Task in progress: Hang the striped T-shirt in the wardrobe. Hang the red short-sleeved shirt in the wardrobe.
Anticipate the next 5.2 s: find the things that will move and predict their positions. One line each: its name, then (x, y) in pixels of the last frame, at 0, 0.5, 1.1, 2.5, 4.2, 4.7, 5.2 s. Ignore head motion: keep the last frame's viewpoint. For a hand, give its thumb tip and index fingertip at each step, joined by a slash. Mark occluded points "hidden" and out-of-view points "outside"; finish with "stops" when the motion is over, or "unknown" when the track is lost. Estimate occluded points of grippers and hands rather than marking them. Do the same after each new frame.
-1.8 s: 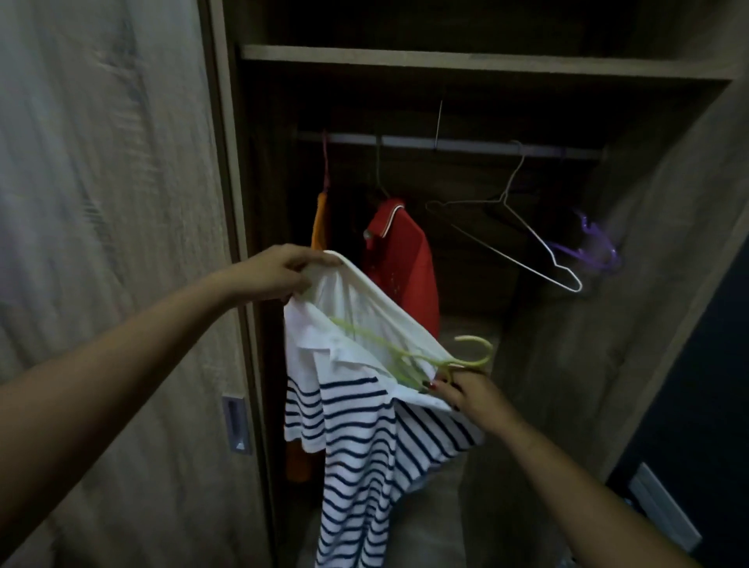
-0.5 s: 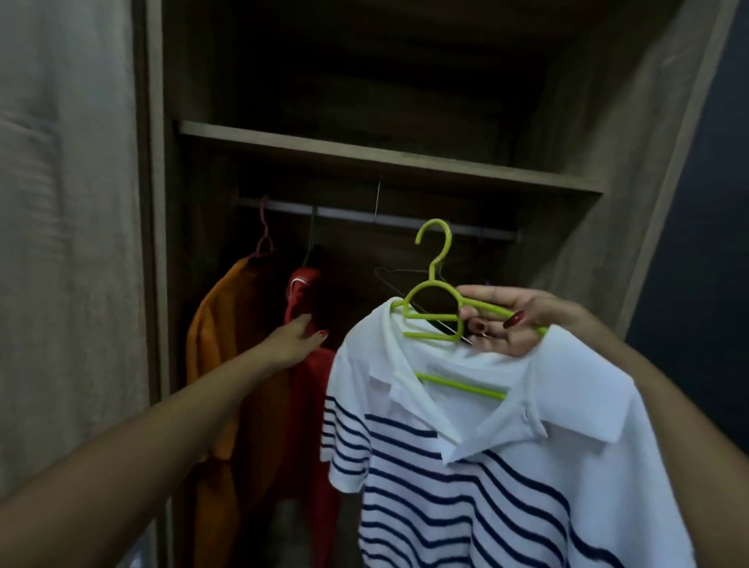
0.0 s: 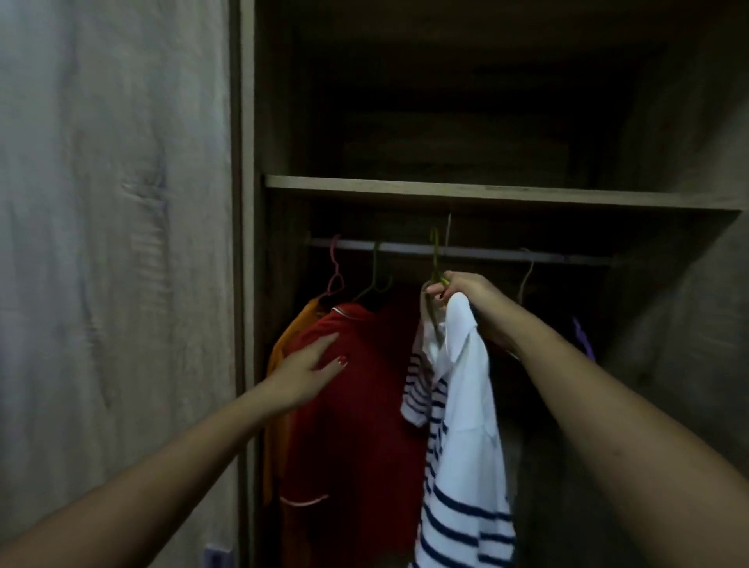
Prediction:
white navy-striped shirt: (462, 445) (418, 457) (498, 385) stops
lime green plastic hanger: (437, 279) (419, 288) hidden hidden (436, 305) stops
red polo with yellow trim: hidden hidden hidden hidden (495, 541) (493, 517) (467, 545)
red polo with white trim: (351, 427) (353, 408) (450, 400) stops
left hand: (344, 357)/(339, 330) (353, 354)/(353, 328) (114, 445)/(121, 400) outside (434, 514)/(449, 507) (447, 552)/(444, 533) (347, 479)/(357, 473)
right hand: (444, 299)/(429, 293) (417, 320)/(414, 317) (172, 450)/(153, 394) outside (509, 362)/(479, 362) unknown

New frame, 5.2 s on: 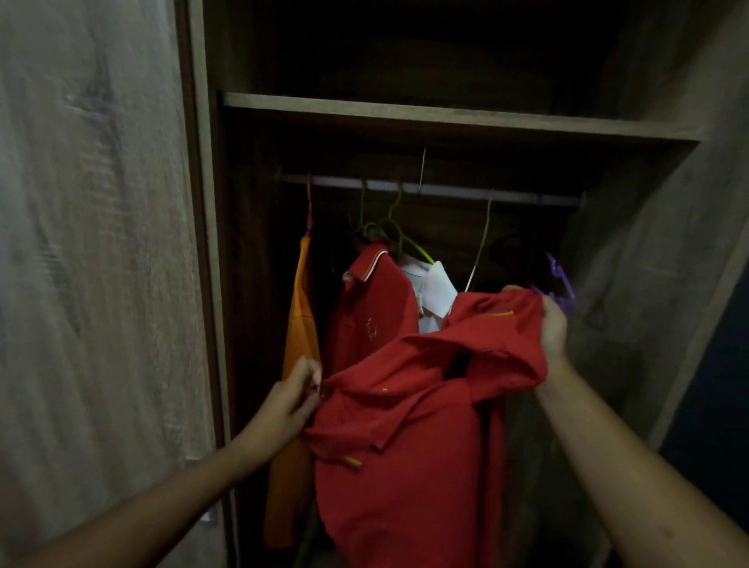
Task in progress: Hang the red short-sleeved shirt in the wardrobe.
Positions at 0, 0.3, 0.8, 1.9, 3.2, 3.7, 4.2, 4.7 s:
red polo with yellow trim: (415, 439) (379, 429) (341, 411) (369, 465) (410, 490) (382, 506) (406, 518) (491, 484)
white wire hanger: (476, 263) (476, 263) (501, 266) (557, 296) (435, 372) (434, 394) (437, 386) (493, 325)
left hand: (315, 396)/(322, 387) (315, 323)/(357, 307) (333, 314)/(373, 285) (364, 339)/(392, 313) (323, 357)/(327, 345) (303, 320)/(304, 338) (336, 360)/(334, 368) (384, 310)/(387, 315)
right hand: (518, 301)/(498, 300) (490, 303)/(466, 303) (488, 294)/(483, 283) (525, 269)/(517, 263) (463, 305)/(453, 327) (452, 333)/(450, 361) (438, 319)/(428, 339) (589, 359)/(574, 371)

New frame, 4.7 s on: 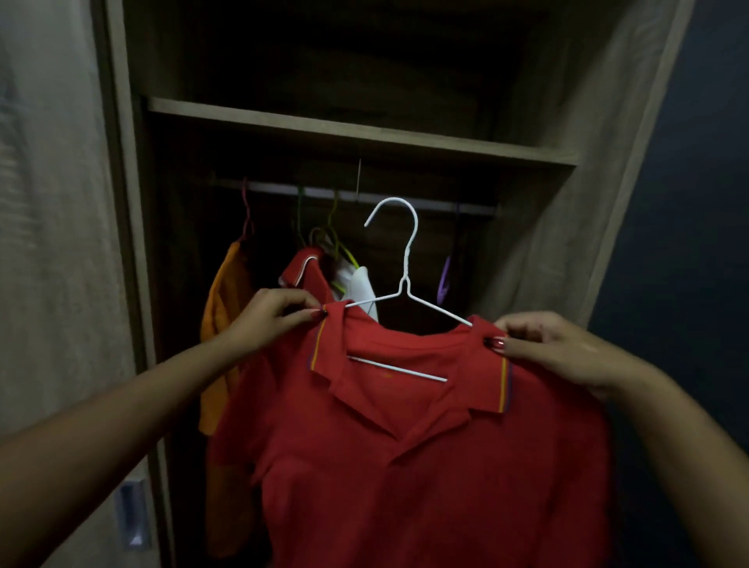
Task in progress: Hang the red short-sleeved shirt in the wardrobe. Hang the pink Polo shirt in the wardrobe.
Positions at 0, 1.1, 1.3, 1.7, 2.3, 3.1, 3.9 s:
white navy-striped shirt: (358, 290) (293, 367) (284, 357) (294, 368) (373, 318) stops
red polo with yellow trim: (415, 463) (380, 374) (355, 357) (367, 363) (427, 352) stops
white wire hanger: (404, 322) (400, 233) (380, 227) (377, 247) stops
left hand: (322, 313)/(325, 317) (300, 330)/(314, 309) (310, 310)/(321, 282) (320, 318)/(322, 285) (191, 382)/(188, 345) unknown
right hand: (492, 347)/(481, 358) (409, 268)/(405, 271) (384, 264)/(381, 265) (377, 286)/(371, 285) (260, 340)/(246, 321) outside outside

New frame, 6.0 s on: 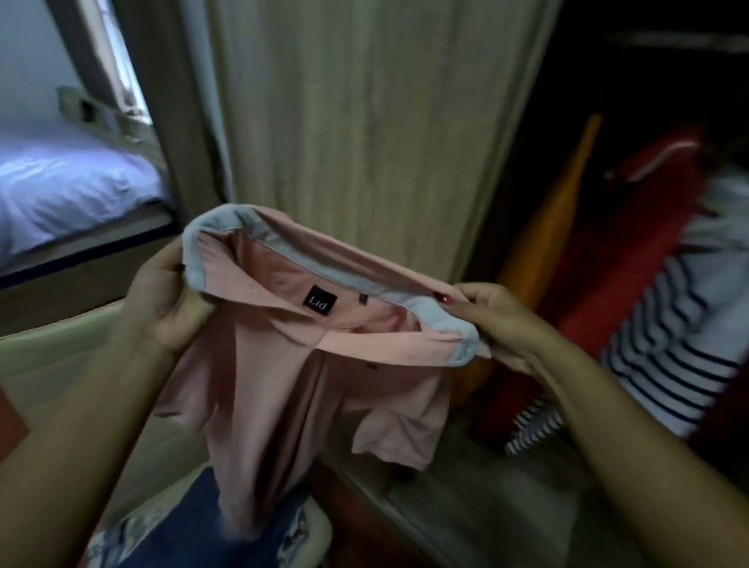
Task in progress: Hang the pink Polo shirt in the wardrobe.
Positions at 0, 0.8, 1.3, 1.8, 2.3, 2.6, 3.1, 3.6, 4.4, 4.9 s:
pink polo shirt: (304, 369) (714, 505) outside (739, 367) (737, 369) (737, 394) (713, 432) (671, 433) (667, 508) (592, 460)
purple plastic hanger: outside outside outside outside outside outside outside (709, 314) (719, 370) (686, 364)

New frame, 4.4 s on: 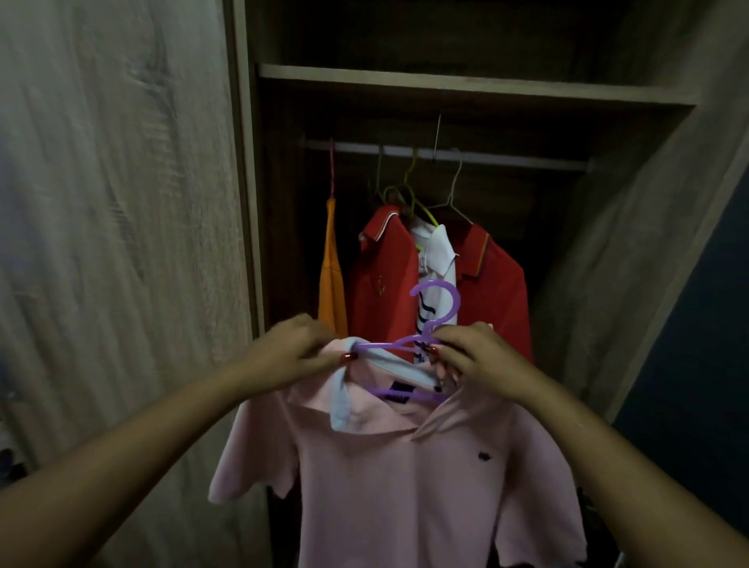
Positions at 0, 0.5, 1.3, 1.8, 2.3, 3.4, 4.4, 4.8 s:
red polo with yellow trim: (494, 293) (494, 293) (494, 293) (494, 293) (494, 293) (460, 314) (461, 315) hidden
pink polo shirt: (398, 468) (368, 459) (326, 443) (425, 430) (593, 432) (516, 330) (511, 335) hidden
purple plastic hanger: (412, 357) (405, 359) (330, 341) (436, 307) (599, 283) (536, 182) hidden hidden
left hand: (351, 357)/(338, 355) (330, 356)/(331, 356) (256, 342)/(259, 337) (371, 292)/(365, 295) (532, 268)/(531, 254) (462, 282)/(462, 252) (342, 340)/(334, 309) outside
right hand: (432, 346)/(436, 359) (457, 354)/(462, 357) (442, 342)/(434, 325) (545, 340)/(526, 337) (745, 326)/(689, 312) (552, 207)/(545, 212) (392, 304)/(383, 284) (71, 542)/(45, 529)

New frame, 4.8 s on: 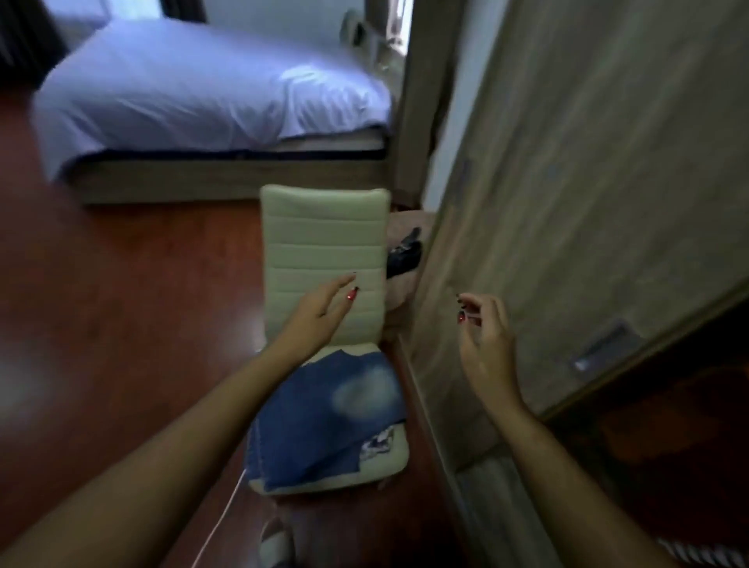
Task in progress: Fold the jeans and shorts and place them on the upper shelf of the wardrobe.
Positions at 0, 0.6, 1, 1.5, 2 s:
blue jeans: (328, 416) (328, 416) (326, 414) (329, 407) (331, 400)
left hand: (352, 297)/(353, 282) (270, 403)/(271, 406) (293, 411)/(292, 416) (279, 398)/(283, 399) (272, 408)/(273, 408)
right hand: (466, 321)/(461, 299) (377, 398)/(377, 396) (397, 409)/(394, 414) (396, 395)/(390, 396) (351, 393)/(353, 389)

